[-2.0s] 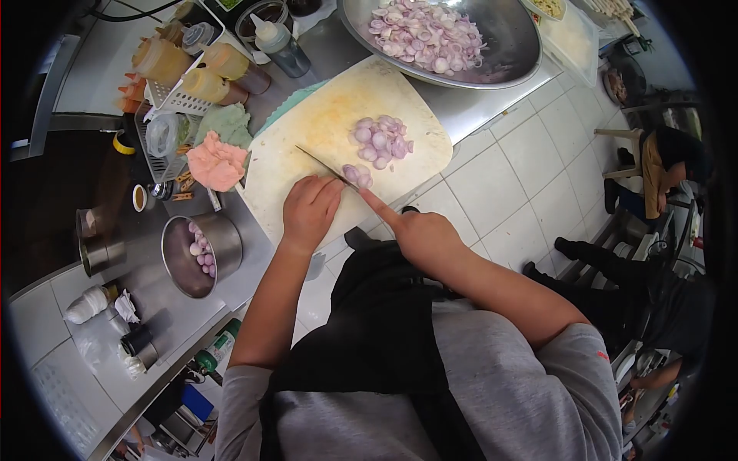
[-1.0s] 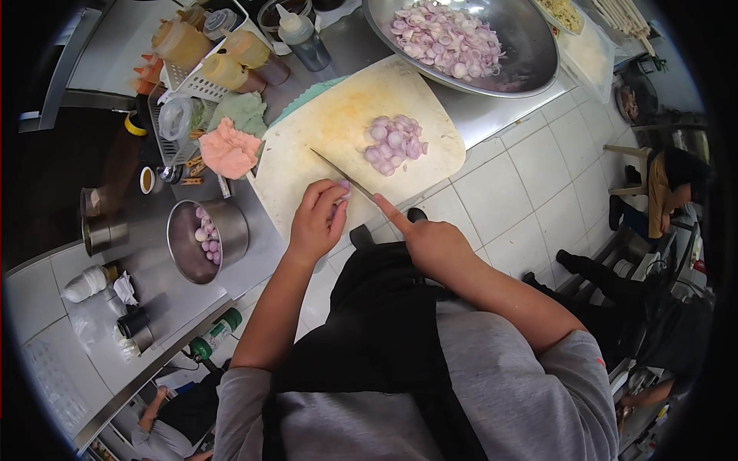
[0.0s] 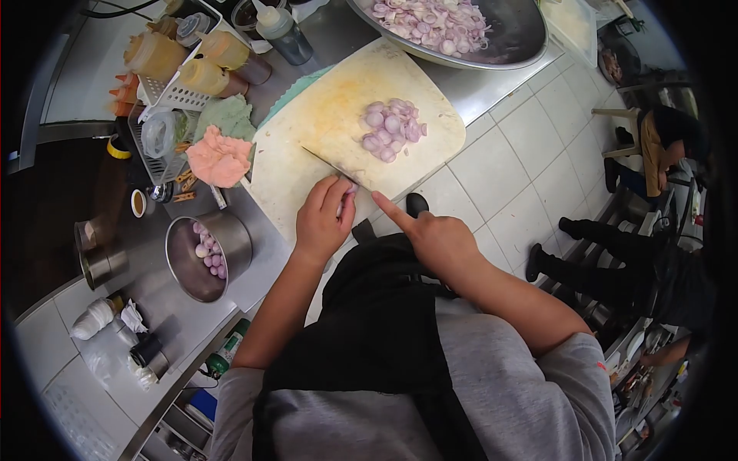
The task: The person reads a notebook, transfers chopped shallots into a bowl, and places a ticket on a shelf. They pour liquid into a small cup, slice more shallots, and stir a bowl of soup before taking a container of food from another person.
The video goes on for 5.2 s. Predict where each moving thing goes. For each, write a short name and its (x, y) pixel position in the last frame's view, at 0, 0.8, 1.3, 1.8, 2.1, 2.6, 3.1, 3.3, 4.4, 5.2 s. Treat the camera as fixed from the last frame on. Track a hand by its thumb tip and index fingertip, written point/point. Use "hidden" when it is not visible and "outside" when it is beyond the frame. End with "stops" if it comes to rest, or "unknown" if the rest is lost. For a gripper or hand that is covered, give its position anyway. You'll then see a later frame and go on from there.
kitchen knife: (341, 172) (365, 151) (336, 172) (345, 184) (341, 183) (330, 175) (326, 175) (337, 183) (338, 189) (329, 181)
peeled purple shallot: (349, 188) (348, 186) (337, 186) (335, 187) (335, 187) (337, 184) (337, 186) stops
left hand: (350, 193)/(347, 180) (347, 187)/(344, 178) (331, 190)/(333, 178) (324, 190)/(333, 178) (323, 190)/(333, 179) (323, 191)/(333, 181) (324, 192)/(333, 182) stops
right hand: (424, 236)/(384, 193) (434, 221)/(397, 176) (416, 234)/(372, 188) (424, 246)/(383, 199) (416, 242)/(377, 196) (409, 237)/(370, 191) (405, 242)/(367, 193) (411, 246)/(372, 195) (413, 256)/(378, 204) (410, 247)/(369, 197)

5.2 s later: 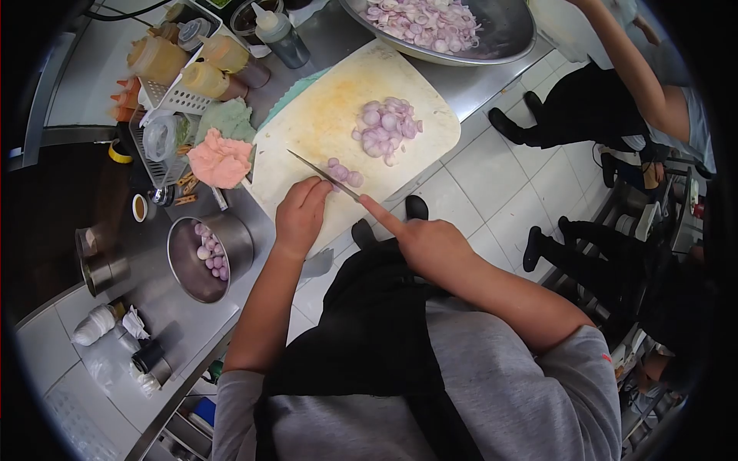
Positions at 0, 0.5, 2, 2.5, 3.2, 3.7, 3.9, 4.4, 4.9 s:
kitchen knife: (329, 177) (318, 176) (331, 185) (319, 180) (332, 152) (314, 179) (322, 190) (307, 182) (308, 183)
right hand: (410, 240)/(368, 192) (397, 235)/(355, 190) (412, 239)/(364, 196) (403, 235)/(355, 193) (404, 218)/(363, 171) (399, 236)/(352, 192) (409, 245)/(359, 202) (394, 234)/(345, 194) (397, 238)/(345, 195)

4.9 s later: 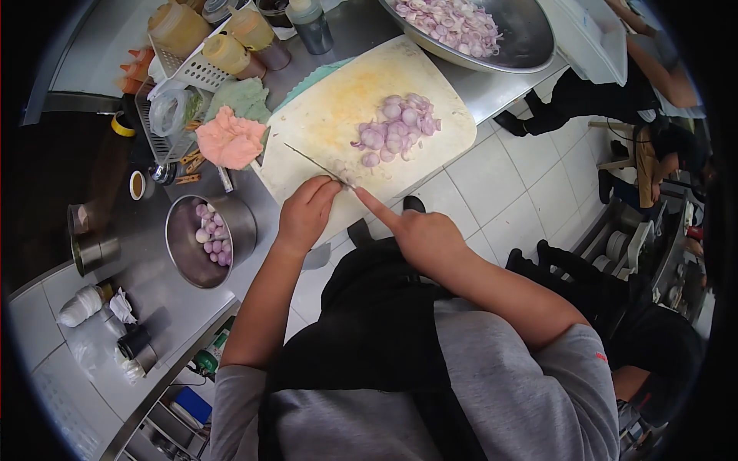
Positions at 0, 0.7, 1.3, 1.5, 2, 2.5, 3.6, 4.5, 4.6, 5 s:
kitchen knife: (325, 169) (317, 169) (331, 178) (316, 168) (326, 196) (338, 180) (366, 161) (350, 157) (352, 157) (340, 155)
peeled shallot: hidden hidden hidden hidden hidden (205, 205) (340, 187) (352, 171) stops
left hand: (332, 191)/(338, 181) (329, 191)/(336, 183) (330, 189)/(333, 181) (331, 190)/(335, 181) (206, 206)/(199, 191) (228, 224)/(222, 198) (349, 176)/(343, 165) stops
right hand: (410, 232)/(364, 184) (400, 231)/(355, 186) (415, 242)/(368, 194) (400, 227)/(353, 182) (417, 237)/(366, 203) (425, 229)/(380, 187) (437, 227)/(402, 176) (423, 226)/(388, 175) (422, 225)/(388, 174) (412, 226)/(378, 174)

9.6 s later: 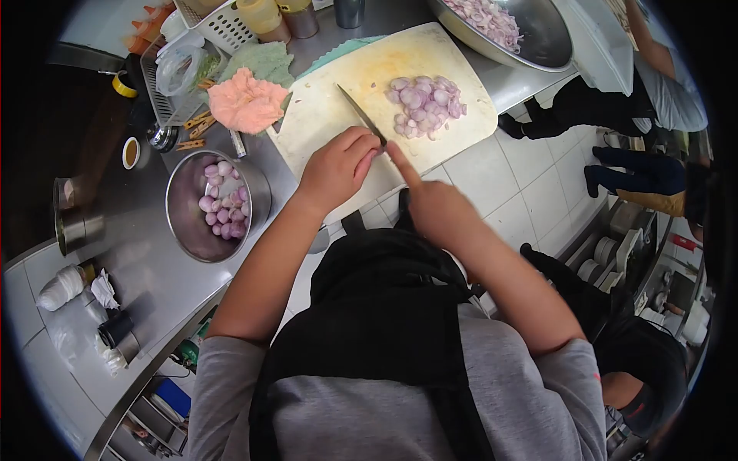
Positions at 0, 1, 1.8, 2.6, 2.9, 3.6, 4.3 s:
kitchen knife: (367, 119) (358, 116) (376, 138) (368, 119) (354, 111) (354, 115) (355, 121)
peeled shallot: hidden hidden (353, 161) (366, 143) stops
left hand: (372, 150)/(376, 142) (370, 151)/(374, 142) (364, 147)/(366, 136) (357, 143)/(365, 132) (355, 144)/(365, 131) stops
right hand: (423, 204)/(401, 147) (415, 202)/(395, 141) (419, 208)/(406, 146) (434, 194)/(399, 133) (420, 193)/(391, 137) (411, 189)/(381, 129) (417, 195)/(387, 131)

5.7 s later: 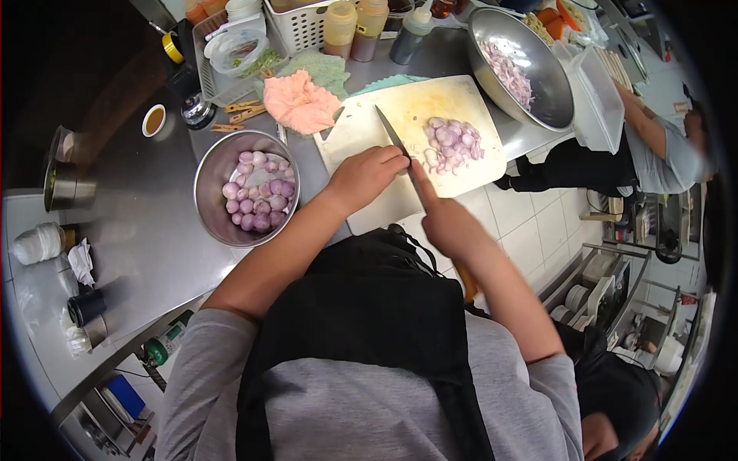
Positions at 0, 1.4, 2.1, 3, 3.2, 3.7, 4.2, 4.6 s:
kitchen knife: (395, 138) (397, 141) (392, 136) (395, 147) (398, 152) (406, 168) (412, 160) (411, 163)
peeled purple shallot: hidden hidden hidden hidden hidden (377, 168) (404, 170) hidden
left hand: (395, 169)/(404, 161) (391, 171)/(402, 162) (393, 172)/(402, 163) (393, 172)/(402, 162) (395, 171)/(402, 162) (380, 176)/(379, 156) (402, 177)/(404, 161) (408, 179)/(408, 169)
right hand: (433, 218)/(424, 159) (427, 211)/(423, 155) (415, 212)/(417, 156) (427, 228)/(423, 171) (424, 233)/(422, 179) (440, 234)/(435, 179) (445, 225)/(434, 171) (445, 216)/(429, 166)

